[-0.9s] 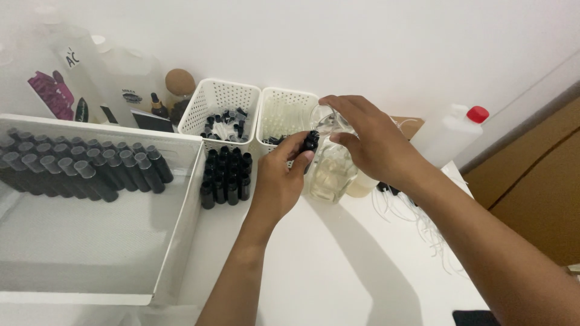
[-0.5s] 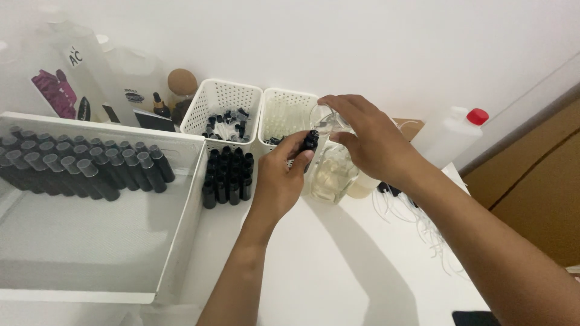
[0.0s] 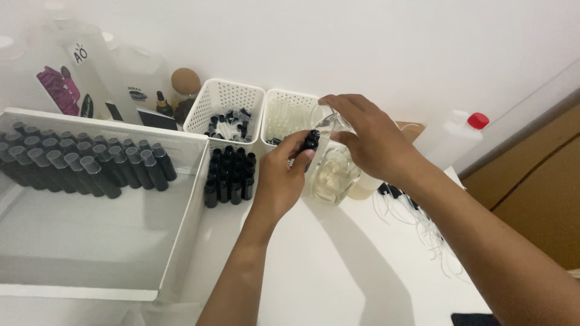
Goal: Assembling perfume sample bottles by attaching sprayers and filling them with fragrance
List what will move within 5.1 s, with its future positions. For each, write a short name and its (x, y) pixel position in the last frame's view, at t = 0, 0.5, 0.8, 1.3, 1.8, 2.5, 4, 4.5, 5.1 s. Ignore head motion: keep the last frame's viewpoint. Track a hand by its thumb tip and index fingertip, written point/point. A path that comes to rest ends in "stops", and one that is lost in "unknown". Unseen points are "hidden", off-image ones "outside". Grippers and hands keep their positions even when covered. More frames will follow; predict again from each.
small black sample bottle: (308, 146) (307, 145) (306, 144) (304, 144) (302, 143) (300, 144) (288, 139) (285, 137) (280, 135)
small clear glass beaker: (331, 120) (328, 120) (328, 120) (323, 120) (319, 119) (317, 118) (385, 230) stops
left hand: (309, 150)/(311, 132) (308, 150)/(309, 130) (306, 148)/(308, 130) (305, 149)/(307, 130) (303, 148)/(306, 128) (301, 152)/(303, 133) (291, 142)/(282, 128) (288, 142)/(279, 126) (283, 138)/(273, 123)
right hand: (334, 136)/(322, 101) (332, 135)/(319, 100) (332, 134)/(318, 100) (329, 134)/(315, 100) (331, 131)/(312, 103) (351, 123)/(303, 111) (436, 191)/(447, 190) (435, 184)/(444, 184) (387, 154)/(389, 148)

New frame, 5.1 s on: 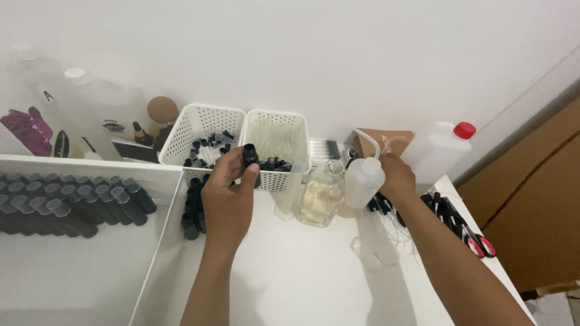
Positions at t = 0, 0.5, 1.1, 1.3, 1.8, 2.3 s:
small black sample bottle: (251, 163) (252, 161) (268, 166) (278, 169) (282, 172) (289, 175)
black sprayer with dip tube: hidden hidden (432, 103) (382, 109) (346, 136) (334, 132)
left hand: (254, 166)/(243, 150) (255, 166)/(247, 149) (271, 173)/(269, 154) (283, 177)/(281, 156) (289, 177)/(285, 159) (296, 179)/(292, 160)
right hand: (374, 168)/(377, 161) (386, 155)/(381, 146) (382, 114)/(372, 115) (340, 124)/(329, 125) (311, 131)/(309, 132) (303, 152)/(325, 110)

